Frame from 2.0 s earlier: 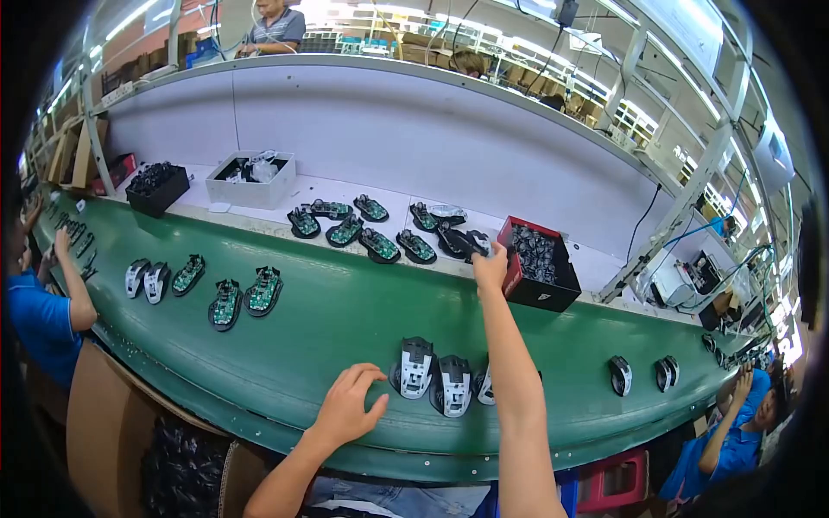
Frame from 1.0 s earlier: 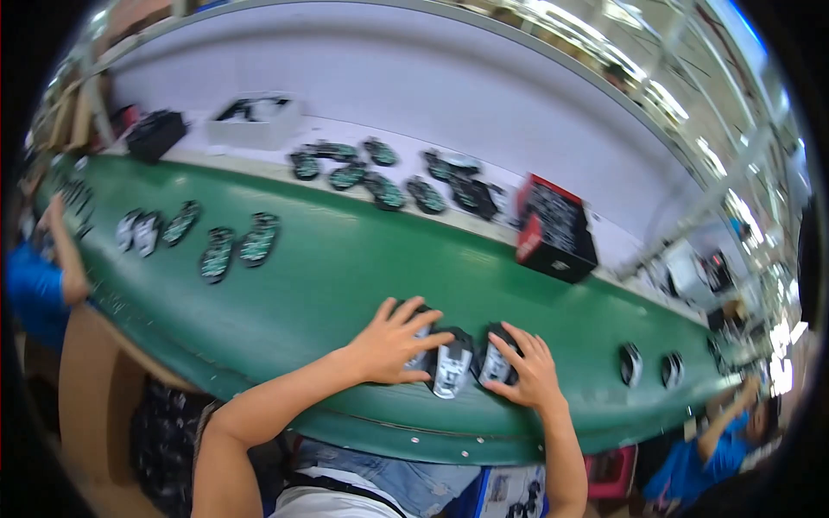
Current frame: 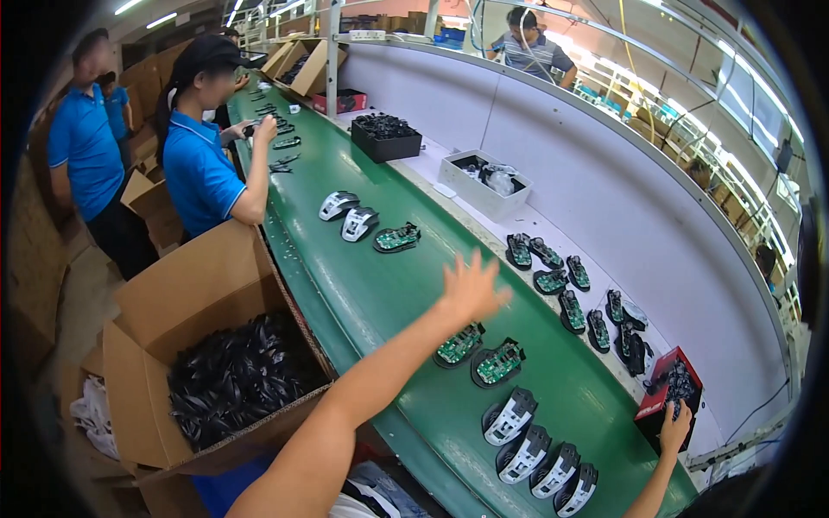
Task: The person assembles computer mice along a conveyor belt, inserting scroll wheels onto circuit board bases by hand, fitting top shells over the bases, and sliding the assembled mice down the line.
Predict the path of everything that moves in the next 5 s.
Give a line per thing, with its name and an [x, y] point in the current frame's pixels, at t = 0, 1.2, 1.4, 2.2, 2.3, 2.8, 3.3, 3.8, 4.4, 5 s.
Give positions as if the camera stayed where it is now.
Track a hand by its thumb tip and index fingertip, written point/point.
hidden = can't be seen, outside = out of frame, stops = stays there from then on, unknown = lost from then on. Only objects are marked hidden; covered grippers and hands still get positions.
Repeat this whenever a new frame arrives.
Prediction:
mouse base with green circuit board: [497, 363] [497, 363] [497, 363] [497, 363] [497, 363] [497, 363] [497, 363] [538, 383] stops
mouse base with green circuit board: [459, 344] [478, 353] [487, 356] [499, 364] [501, 365] [511, 371] stops
mouse base with green circuit board: [396, 238] [455, 337] [466, 337] [492, 345] stops
handful of scroll wheels: hidden [667, 402] [671, 404] [622, 372] [576, 374] [547, 397] [513, 419] hidden hidden hidden
scroll wheel: hidden hidden hidden hidden hidden hidden hidden [556, 396] [558, 377] [554, 381]
left hand: [506, 294]/[492, 259] [497, 375]/[487, 322] [514, 387]/[516, 341] [495, 369]/[504, 342] [508, 374]/[523, 354] [500, 357]/[525, 366] [520, 392]/[527, 417] [517, 415]/[534, 398] [513, 421]/[533, 405] [505, 432]/[521, 416]
right hand: [672, 405]/[682, 400] [653, 408]/[654, 407] [660, 407]/[661, 408] [634, 355]/[626, 354] [586, 350]/[572, 360] [477, 388]/[497, 367] [520, 430]/[532, 402] [549, 405]/[559, 386] [557, 386]/[567, 367] [554, 387]/[561, 375]

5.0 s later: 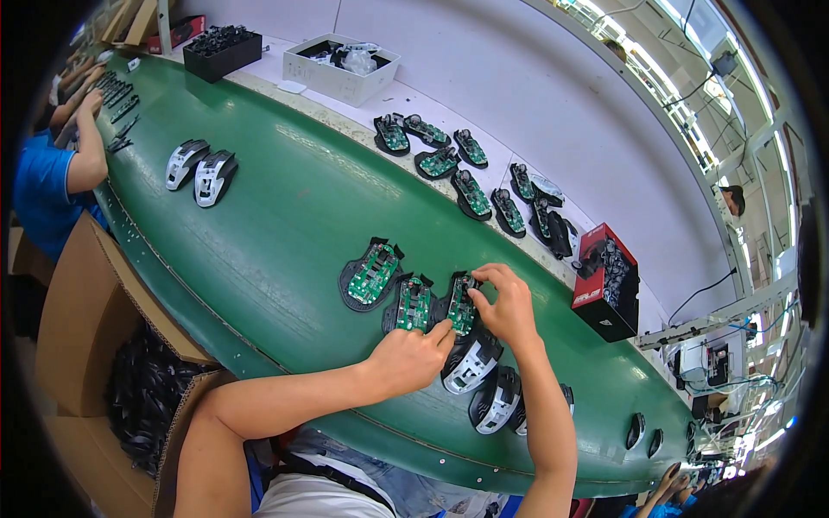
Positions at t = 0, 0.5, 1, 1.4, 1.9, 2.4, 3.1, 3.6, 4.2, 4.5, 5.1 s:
mouse base with green circuit board: [460, 304] [462, 307] [519, 332] stops
mouse base with green circuit board: [370, 273] [370, 273] [370, 273] [370, 273] [370, 273] [370, 273] [370, 273] [370, 273] [404, 300] [409, 305] [415, 314]
scroll wheel: [471, 282] [496, 298] [525, 317] stops
scroll wheel: hidden hidden [435, 336] [463, 319] [434, 291] hidden hidden hidden hidden hidden hidden
scroll wheel: hidden hidden hidden hidden hidden hidden hidden [428, 321] [425, 271] [427, 273] [429, 281]
left hand: [432, 356]/[444, 334] [433, 358]/[441, 340] [439, 295]/[458, 329] [432, 282]/[436, 289] [410, 271]/[410, 264] [419, 274]/[416, 265] [432, 265]/[448, 275] [438, 275]/[439, 299] [396, 263]/[394, 249] [412, 277]/[401, 264] [418, 284]/[408, 269]
right hand: [474, 290]/[478, 274] [475, 288]/[478, 266] [434, 351]/[445, 314] [459, 333]/[470, 306] [441, 304]/[445, 286] [440, 303]/[440, 276] [439, 303]/[438, 288] [433, 329]/[435, 301] [431, 279]/[437, 257] [429, 278]/[432, 259] [435, 287]/[436, 271]

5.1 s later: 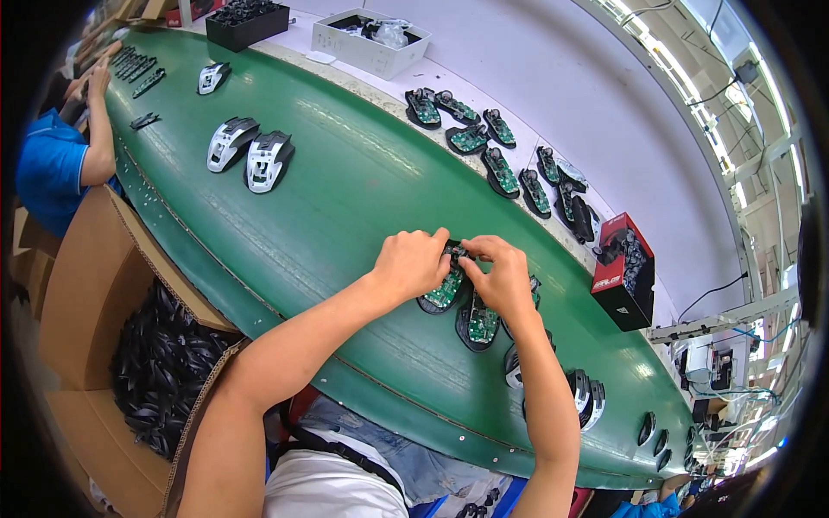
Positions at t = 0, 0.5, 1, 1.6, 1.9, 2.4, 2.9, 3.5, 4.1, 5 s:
silver and black mouse top shell: [514, 368] [514, 368] [514, 368] [514, 368] [514, 368] [514, 368] [514, 368] [601, 363] [580, 316] [572, 333]
silver and black mouse top shell: [595, 404] [595, 404] [595, 404] [599, 405] [623, 399] [553, 303] [587, 337] [586, 361] [585, 382] [585, 382]
mouse base with green circuit board: [444, 285] [447, 289] [460, 290] [497, 294] stops
scroll wheel: [461, 253] hidden hidden [505, 272] stops
left hand: [446, 257]/[436, 241] [451, 258]/[441, 248] [460, 282]/[450, 249] [455, 394]/[459, 381] [431, 397]/[433, 390] [431, 401]/[431, 397] [430, 408]/[434, 402] stops
right hand: [463, 260]/[465, 244] [461, 271]/[470, 230] [476, 265]/[484, 231] [581, 417]/[605, 398] [614, 405]/[627, 395] [541, 316]/[559, 289] [584, 349]/[600, 327] [573, 393]/[591, 368] [552, 325]/[572, 307] [545, 354]/[564, 328]

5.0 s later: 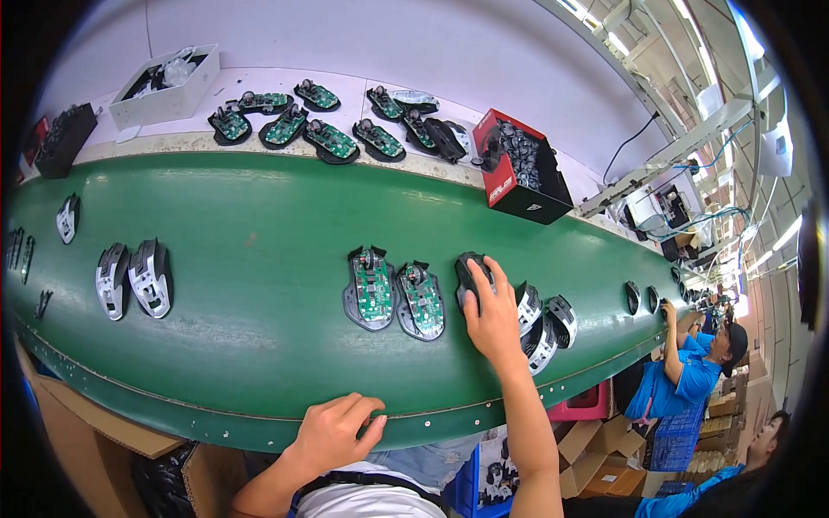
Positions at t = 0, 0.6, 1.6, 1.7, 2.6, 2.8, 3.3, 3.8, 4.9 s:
silver and black mouse top shell: [471, 278] [470, 281] [496, 292] stops
silver and black mouse top shell: [540, 346] [540, 346] [540, 346] [540, 346] [540, 346] [540, 346] [554, 331] [423, 276] [413, 278]
silver and black mouse top shell: [526, 308] [526, 308] [529, 296] [541, 285] [429, 290] [448, 299] [458, 304] stops
right hand: [470, 296]/[475, 261] [469, 292]/[477, 258] [522, 299]/[529, 273] [537, 290]/[547, 264] [431, 303]/[433, 270] [449, 320]/[452, 285] [541, 331]/[559, 314] [423, 283]/[423, 249] [407, 295]/[410, 258]

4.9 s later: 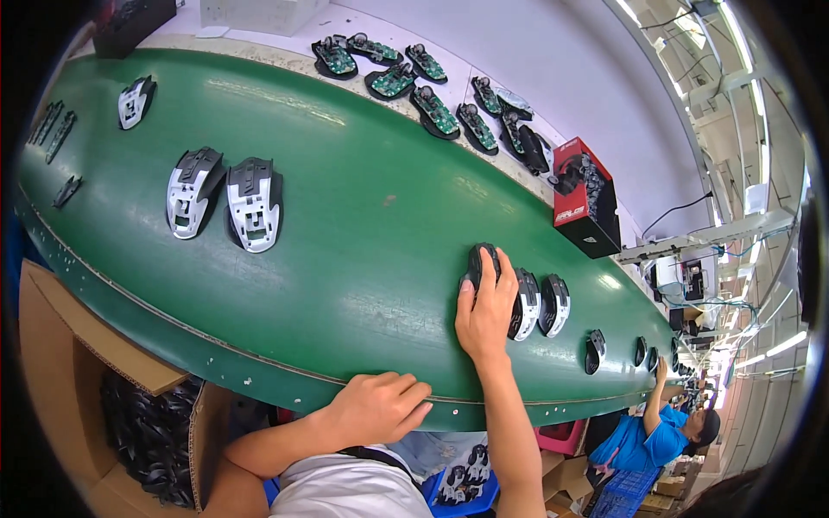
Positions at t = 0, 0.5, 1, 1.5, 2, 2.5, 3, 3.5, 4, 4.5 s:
silver and black mouse top shell: [553, 306] [553, 306] [553, 306] [553, 306] [553, 306] [553, 306] [553, 306] [574, 309] [569, 306] [574, 315]
silver and black mouse top shell: [483, 272] [488, 284] [496, 279] [522, 299] stops
silver and black mouse top shell: [525, 306] [525, 306] [525, 306] [539, 302] [537, 300] [536, 300] [538, 302] [556, 321] stops
left hand: [425, 406]/[419, 398] [426, 400]/[420, 394] [422, 401]/[421, 395] [414, 401]/[412, 397] [411, 397]/[410, 394] unknown
right hand: [469, 285]/[486, 253] [475, 287]/[487, 257] [481, 280]/[490, 261] [522, 303]/[537, 284] [520, 299]/[543, 279] [522, 302]/[544, 282] [523, 304]/[546, 281] [555, 306]/[571, 291] [557, 305]/[578, 290] [596, 360]/[612, 349]

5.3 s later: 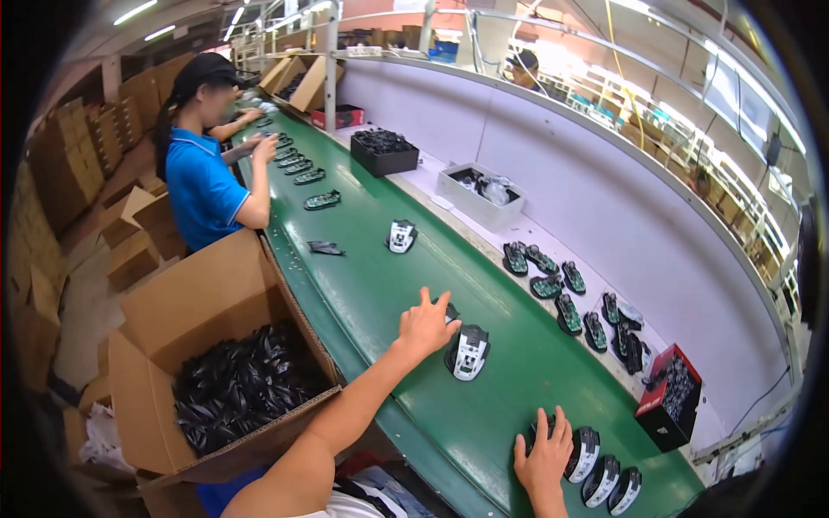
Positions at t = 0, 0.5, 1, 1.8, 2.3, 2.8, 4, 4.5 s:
silver and black mouse top shell: [541, 434] [550, 435] [568, 442] [569, 440] [567, 444] [567, 443] [580, 443] [580, 443]
silver and black mouse top shell: [444, 319] [468, 341] [509, 412] stops
silver and black mouse top shell: [468, 351] [488, 372] [546, 420] stops
handful of scroll wheels: hidden hidden hidden hidden [463, 215] [568, 396] [537, 446] hidden
left hand: [456, 323]/[444, 294] [474, 338]/[463, 325] [493, 288]/[496, 268] [370, 217]/[354, 208] [480, 202]/[480, 215] [596, 379]/[592, 396] [548, 430]/[561, 433] [553, 433]/[560, 433]
right hand: [522, 442]/[545, 413] [537, 438]/[556, 416] [526, 436]/[555, 408] [548, 447]/[564, 424] [550, 443]/[569, 426] [550, 441]/[582, 419] [546, 450]/[556, 435] [570, 443]/[577, 436]

